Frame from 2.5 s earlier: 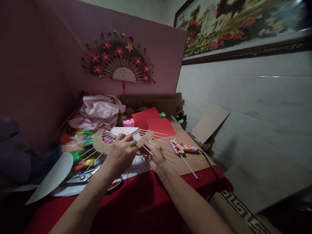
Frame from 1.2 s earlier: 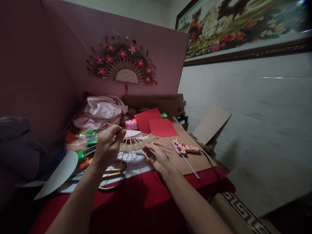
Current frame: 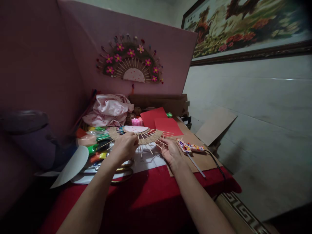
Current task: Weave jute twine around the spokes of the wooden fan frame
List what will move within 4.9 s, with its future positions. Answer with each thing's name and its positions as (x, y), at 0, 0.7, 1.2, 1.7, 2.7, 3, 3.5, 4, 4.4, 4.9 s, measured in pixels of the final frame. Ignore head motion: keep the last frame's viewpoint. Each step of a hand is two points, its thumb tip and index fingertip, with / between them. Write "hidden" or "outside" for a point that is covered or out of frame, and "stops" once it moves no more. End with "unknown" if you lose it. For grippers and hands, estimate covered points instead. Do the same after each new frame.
floral-patterned hot glue gun: (188, 147) (188, 147) (188, 147) (188, 147) (170, 141) (163, 139) (154, 137) (150, 137) stops
right hand: (160, 139)/(161, 138) (161, 140)/(161, 138) (161, 139)/(161, 138) (169, 137)/(172, 132) unknown

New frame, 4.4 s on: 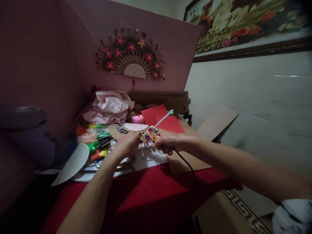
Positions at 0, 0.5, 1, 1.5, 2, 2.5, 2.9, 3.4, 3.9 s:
floral-patterned hot glue gun: (151, 135) (151, 135) (151, 135) (151, 135) (154, 133) (184, 132) (189, 143) (193, 144) (193, 144)
right hand: (154, 148)/(154, 144) (155, 148)/(156, 144) (155, 148)/(156, 144) (156, 148)/(157, 144) (157, 145)/(161, 144) (186, 137)/(184, 133) (193, 143)/(190, 137) (152, 145)/(152, 143) (145, 150)/(146, 141)

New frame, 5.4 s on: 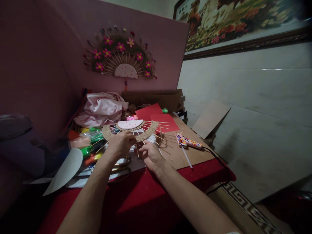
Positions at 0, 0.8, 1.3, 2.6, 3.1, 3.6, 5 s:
floral-patterned hot glue gun: (186, 141) (186, 141) (186, 141) (186, 141) (186, 141) (186, 141) (191, 131)
left hand: (135, 141)/(136, 142) (135, 141)/(138, 142) (121, 131)/(120, 131) (129, 138)/(129, 142) (130, 138)/(130, 141) (132, 142)/(133, 144) (133, 140)/(132, 143)
right hand: (140, 151)/(138, 141) (141, 149)/(139, 139) (146, 145)/(146, 136) (148, 144)/(148, 136) (152, 141)/(150, 132) (154, 139)/(155, 134) (194, 139)/(191, 133)

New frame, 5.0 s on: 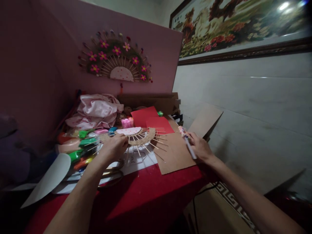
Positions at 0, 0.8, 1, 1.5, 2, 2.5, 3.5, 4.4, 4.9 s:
floral-patterned hot glue gun: (184, 134) (138, 137) (135, 137) (135, 137) (135, 138) (135, 138) (180, 143) (182, 145) (182, 145)
right hand: (187, 142)/(185, 136) (134, 142)/(143, 149) (132, 142)/(141, 149) (131, 142)/(140, 149) (130, 143)/(140, 149) (132, 142)/(141, 149) (184, 145)/(181, 140) (134, 148)/(136, 141) (134, 147)/(136, 141)

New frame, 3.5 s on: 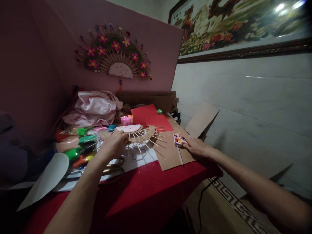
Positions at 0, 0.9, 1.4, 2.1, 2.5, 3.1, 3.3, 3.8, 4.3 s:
left hand: (127, 140)/(127, 143) (126, 140)/(127, 142) (128, 140)/(129, 143) (127, 145)/(131, 147) (129, 143)/(131, 144) (131, 135)/(132, 136) (133, 134)/(133, 138) (133, 133)/(134, 140) (118, 125)/(117, 126)
right hand: (183, 142)/(180, 137) (135, 146)/(137, 138) (135, 144)/(137, 138) (136, 143)/(140, 142) (137, 143)/(140, 141) (139, 142)/(141, 139) stops

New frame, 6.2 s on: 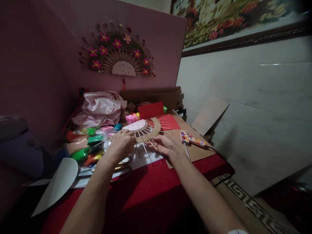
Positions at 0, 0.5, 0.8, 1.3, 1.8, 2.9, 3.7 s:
floral-patterned hot glue gun: (189, 138) (189, 138) (189, 138) (187, 137) (196, 127) hidden (148, 134)
right hand: (153, 139)/(150, 136) (153, 140)/(151, 136) (156, 138)/(155, 140) (192, 140)/(187, 131) (189, 134)/(187, 135) unknown

